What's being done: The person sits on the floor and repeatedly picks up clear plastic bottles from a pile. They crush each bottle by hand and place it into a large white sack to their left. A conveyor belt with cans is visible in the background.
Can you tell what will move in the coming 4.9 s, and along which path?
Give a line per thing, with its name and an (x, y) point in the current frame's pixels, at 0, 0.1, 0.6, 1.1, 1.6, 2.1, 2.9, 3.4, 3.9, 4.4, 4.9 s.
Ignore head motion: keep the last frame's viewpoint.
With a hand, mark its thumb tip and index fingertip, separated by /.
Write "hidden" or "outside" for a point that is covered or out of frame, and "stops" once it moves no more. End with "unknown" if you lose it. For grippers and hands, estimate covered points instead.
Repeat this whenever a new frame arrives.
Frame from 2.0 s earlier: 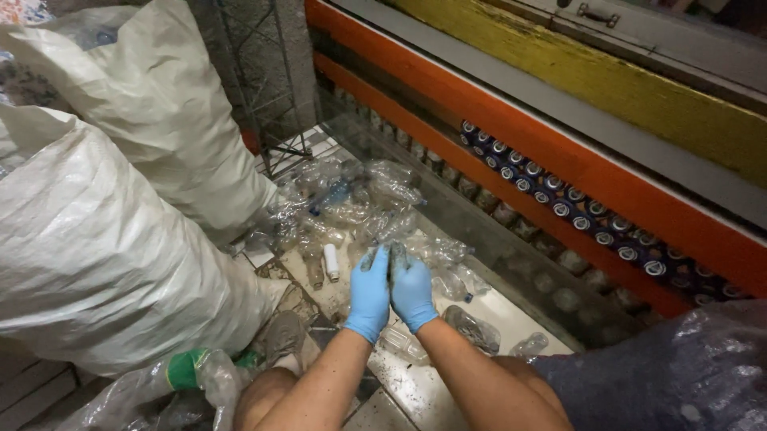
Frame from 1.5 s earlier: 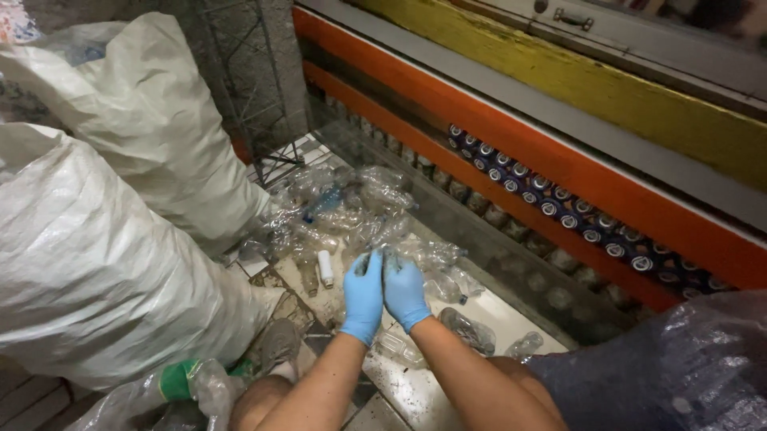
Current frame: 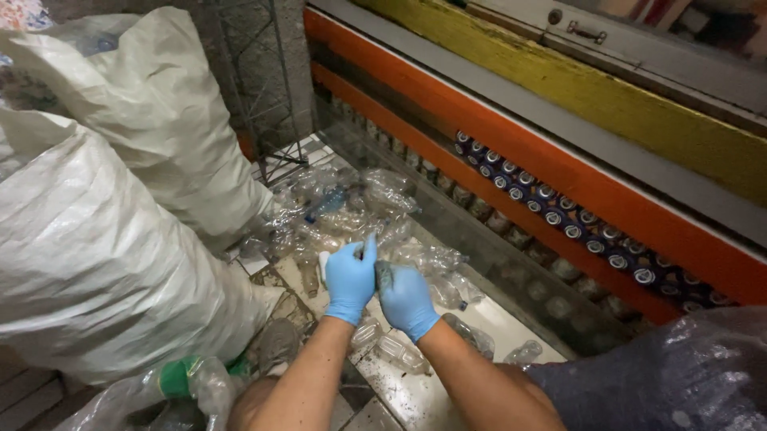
clear plastic bottle with dark cap: (375, 268) (381, 267) (380, 271) (374, 266) (379, 255) (383, 265) (391, 269) (302, 242) (149, 392) outside outside
left hand: (374, 238)/(372, 251) (379, 242)/(376, 249) (369, 241)/(374, 256) (365, 236)/(368, 256) (373, 235)/(363, 243) (381, 245)/(386, 248) (393, 251)/(390, 243) (324, 229)/(293, 220) (168, 397)/(148, 395) outside outside
right hand: (375, 267)/(378, 285) (380, 266)/(382, 284) (378, 270)/(380, 287) (372, 268)/(370, 274) (374, 268)/(371, 269) (382, 269)/(370, 255) (384, 255)/(370, 262) (407, 249)/(398, 243) (376, 286)/(377, 279) (373, 312)/(376, 305) (401, 292)/(403, 284)

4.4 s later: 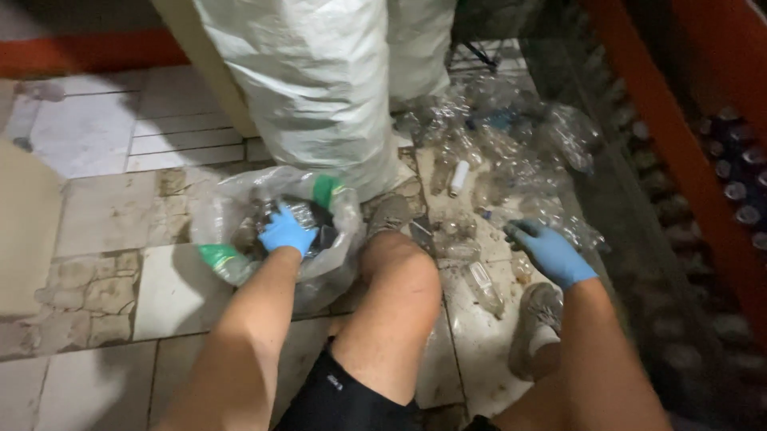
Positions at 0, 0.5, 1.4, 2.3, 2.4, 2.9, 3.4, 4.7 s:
clear plastic bottle with blue cap: (457, 229) (457, 229) (457, 229) (491, 233) (495, 229) (523, 210) (522, 186) (554, 165)
left hand: (318, 230)/(279, 203) (299, 227)/(264, 202) (483, 209)/(467, 210) (491, 230)/(493, 231) (492, 223)/(494, 224) (529, 206)/(544, 179) (529, 152)/(511, 149) (572, 186)/(559, 174)
right hand: (507, 229)/(507, 227) (550, 227)/(549, 224) (605, 229)/(602, 231) (592, 251)/(602, 250) (583, 244)/(595, 243) (538, 240)/(543, 230) (523, 223)/(513, 215) (549, 200)/(534, 201)

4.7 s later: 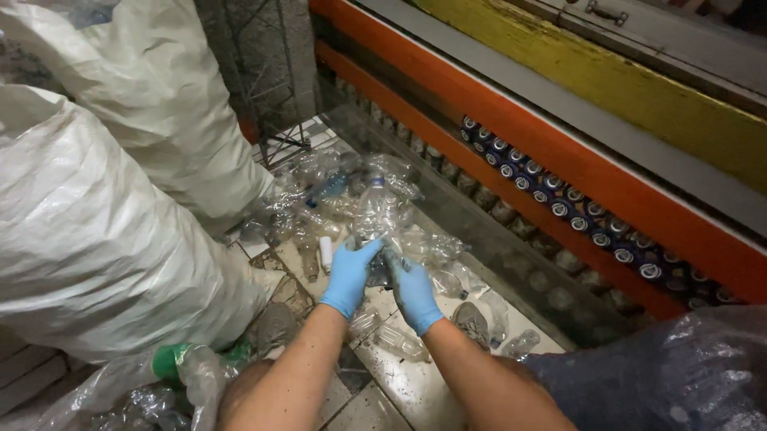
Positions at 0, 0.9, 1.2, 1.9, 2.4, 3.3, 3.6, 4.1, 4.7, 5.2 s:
clear plastic bottle with blue cap: (378, 223) (393, 209) (393, 211) (390, 203) (395, 202) (372, 216) (352, 223) (339, 228) (349, 228) (328, 255)
left hand: (394, 238)/(382, 230) (383, 245)/(376, 238) (385, 245)/(376, 240) (373, 238)/(368, 229) (388, 243)/(381, 231) (334, 225)/(368, 216) (336, 222)/(366, 221) (344, 220)/(354, 235) (358, 231)/(369, 232) (310, 199)/(305, 216)
right hand: (388, 254)/(380, 259) (400, 250)/(395, 248) (382, 249)/(381, 253) (379, 266)/(385, 251) (393, 244)/(392, 249) (383, 267)/(389, 272) (374, 290)/(383, 290) (364, 270)/(368, 275) (369, 270)/(378, 268) (345, 301)/(358, 303)

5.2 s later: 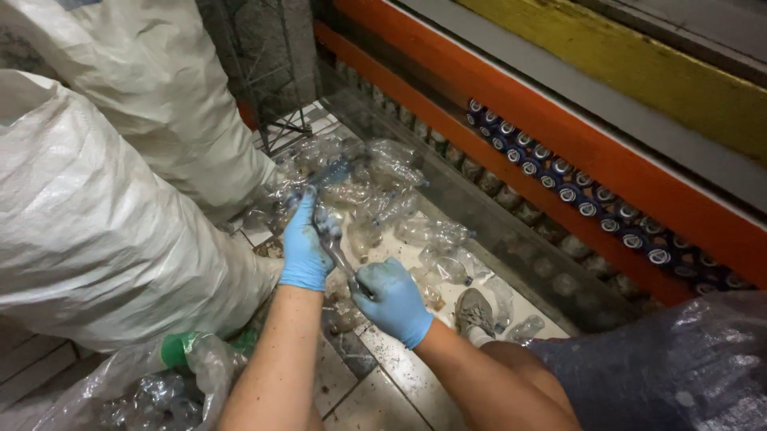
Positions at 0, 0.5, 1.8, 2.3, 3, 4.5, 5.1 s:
clear plastic bottle with blue cap: (332, 243) (357, 257) (363, 246) (361, 251) (379, 245) (351, 239) (355, 240)
left hand: (313, 186)/(308, 204) (363, 204)/(353, 225) (351, 195)/(356, 226) (348, 203)/(348, 225) (393, 219)/(386, 217) (338, 207)/(333, 214) (351, 208)/(336, 204)
right hand: (350, 289)/(363, 291) (356, 286)/(359, 301) (374, 273)/(381, 261) (369, 266)/(373, 277) (390, 258)/(378, 260) (364, 268)/(370, 256) (353, 279)/(364, 251)

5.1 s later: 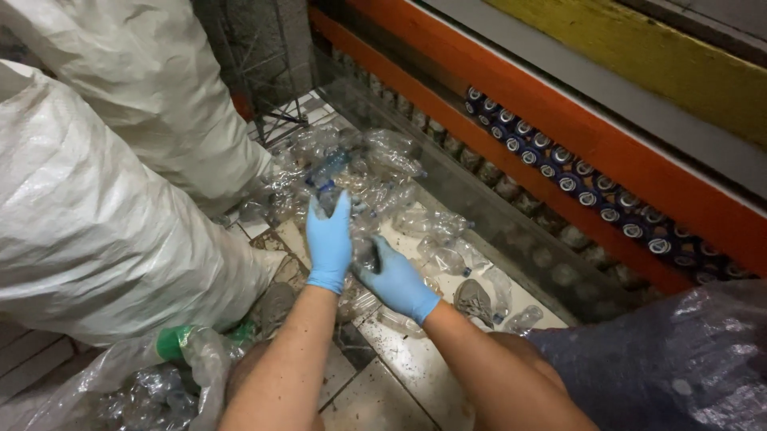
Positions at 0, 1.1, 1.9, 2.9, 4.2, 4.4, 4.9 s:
left hand: (346, 198)/(331, 194) (346, 195)/(335, 195) (351, 197)/(336, 191) (366, 201)/(359, 201) (351, 193)/(358, 216) (351, 199)/(349, 210) (363, 188)/(345, 183)
right hand: (349, 270)/(360, 242) (342, 288)/(351, 258) (341, 290)/(340, 270) (327, 266)/(335, 270) (366, 250)/(364, 258) (367, 244)/(365, 255) (368, 241)/(367, 262)

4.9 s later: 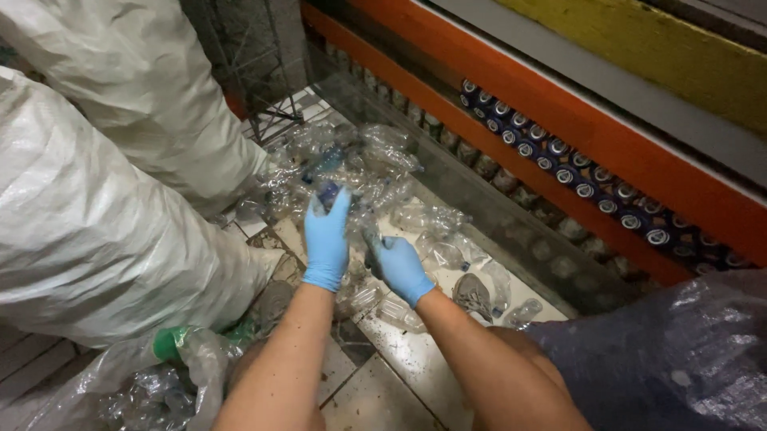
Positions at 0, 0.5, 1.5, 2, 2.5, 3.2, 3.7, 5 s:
clear plastic bottle with blue cap: (354, 227) (362, 225) (395, 226) (403, 227) (397, 238) (388, 239) (378, 234) (223, 247)
left hand: (356, 186)/(339, 181) (365, 202)/(352, 195) (416, 238)/(382, 195) (423, 250)/(399, 206) (397, 219)/(396, 210) (384, 216)/(388, 216) (365, 208)/(375, 215) (244, 256)/(215, 241)
right hand: (364, 239)/(364, 260) (371, 238)/(370, 257) (403, 227)/(397, 231) (415, 224)/(408, 222) (417, 216)/(408, 228) (393, 224)/(390, 236) (390, 227)/(383, 233) (417, 220)/(420, 214)

